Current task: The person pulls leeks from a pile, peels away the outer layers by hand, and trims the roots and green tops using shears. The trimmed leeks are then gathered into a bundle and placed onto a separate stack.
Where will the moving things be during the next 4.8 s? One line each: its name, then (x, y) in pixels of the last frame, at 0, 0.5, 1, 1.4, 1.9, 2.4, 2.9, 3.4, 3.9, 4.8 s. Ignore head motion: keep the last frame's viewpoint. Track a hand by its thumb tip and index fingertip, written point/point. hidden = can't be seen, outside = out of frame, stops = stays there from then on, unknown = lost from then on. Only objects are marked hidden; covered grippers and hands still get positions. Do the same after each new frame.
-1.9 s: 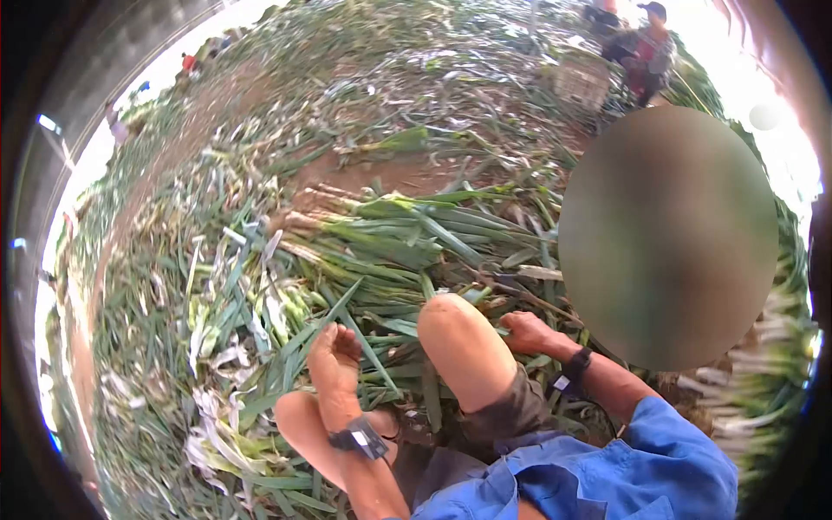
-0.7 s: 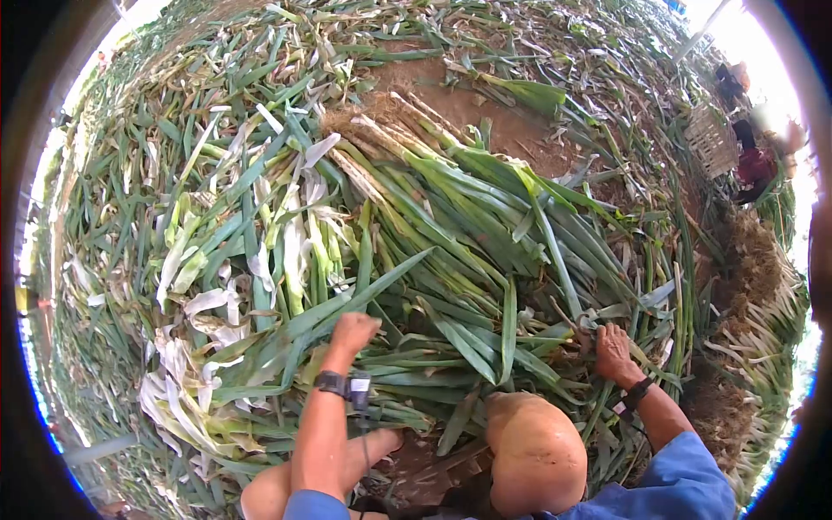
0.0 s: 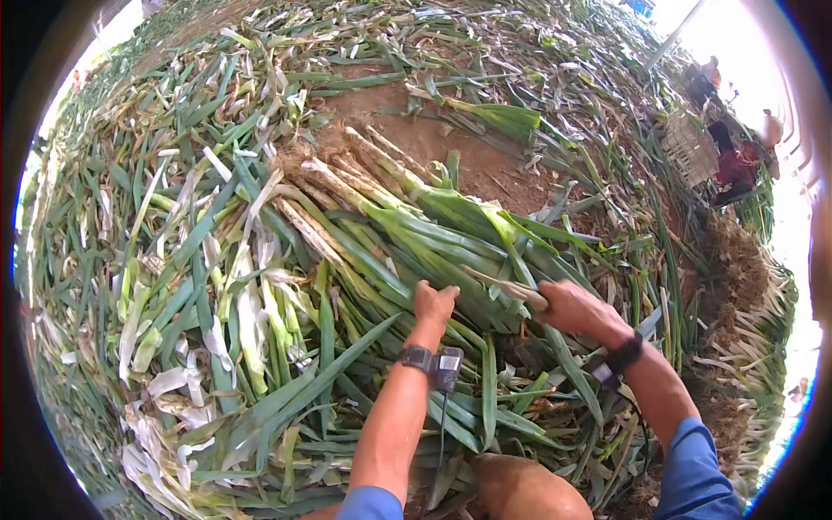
bunch of leeks: (410, 253) (405, 252) (410, 319) (416, 332) (411, 330) (405, 325) (395, 318) (402, 326) (396, 322) (410, 338)
shears: (514, 291) (452, 259) (486, 365) (498, 381) (465, 366) (452, 355) (391, 296) (451, 357) (383, 292) (505, 373)
left hand: (453, 285)/(428, 280) (431, 264)/(433, 267) (441, 369)/(448, 360) (433, 352)/(424, 348) (423, 366)/(425, 360) (368, 375)/(359, 373) (427, 341)/(411, 344) (425, 353)/(419, 351) (425, 356)/(409, 356) (430, 360)/(421, 351)
right hand: (535, 313)/(544, 302) (469, 290)/(464, 273) (504, 388)/(494, 360) (513, 400)/(523, 382) (481, 374)/(489, 363) (469, 367)/(478, 357) (415, 314)/(422, 304) (470, 371)/(482, 360) (414, 306)/(420, 295) (523, 385)/(530, 375)

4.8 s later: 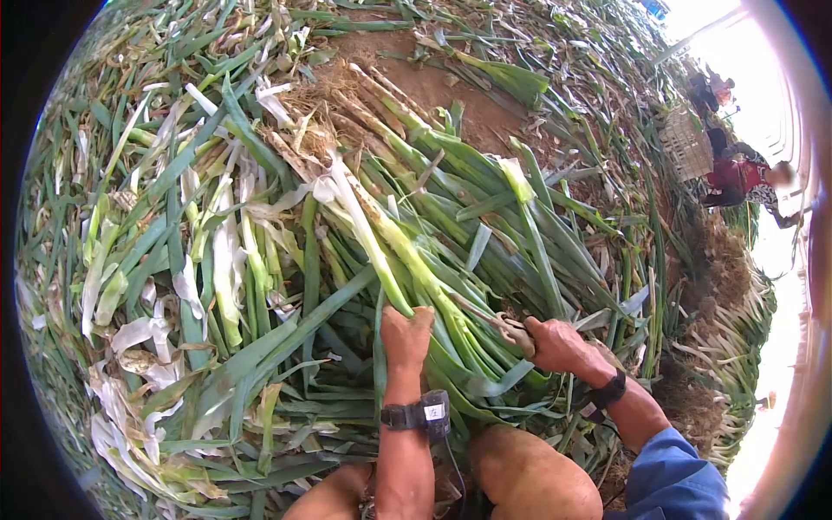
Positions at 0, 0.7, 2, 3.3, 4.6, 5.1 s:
bunch of leeks: (410, 283) (396, 277) (381, 286) (194, 397) (253, 291) (425, 293)
shears: (507, 329) (417, 263) (397, 254) (379, 321) (339, 263) (500, 317)
left hand: (430, 308)/(419, 300) (424, 304)/(420, 294) (423, 318)/(417, 304) (245, 411)/(231, 382) (306, 312)/(304, 286) (464, 313)/(458, 303)
right hand: (526, 343)/(534, 333) (433, 281)/(439, 273) (426, 277)/(432, 265) (404, 323)/(416, 314) (357, 295)/(369, 273) (510, 345)/(522, 333)

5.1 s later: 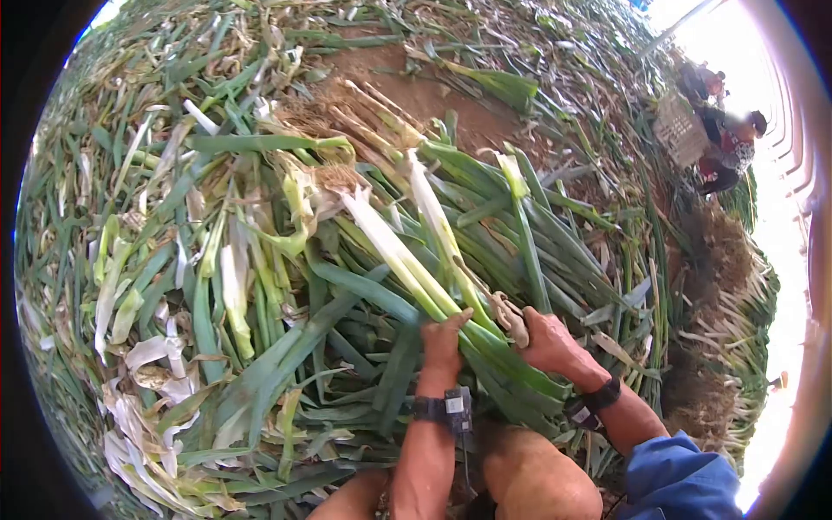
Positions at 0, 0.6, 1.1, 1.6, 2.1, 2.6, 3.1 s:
bunch of leeks: (432, 296) (434, 295) (432, 295) (419, 306) (432, 317) (302, 368) (318, 326)
shears: (504, 315) (518, 333) (467, 260) (503, 310) (466, 282) (394, 271) (436, 265)
left hand: (470, 313)/(463, 305) (468, 311)/(460, 302) (471, 317)/(459, 305) (459, 322)/(451, 309) (477, 343)/(462, 328) (361, 411)/(373, 362) (344, 330)/(355, 317)
right hand: (517, 340)/(527, 329) (532, 351)/(544, 345) (485, 277)/(492, 276) (519, 333)/(530, 321) (479, 321)/(479, 304) (440, 322)/(432, 291) (467, 283)/(473, 278)

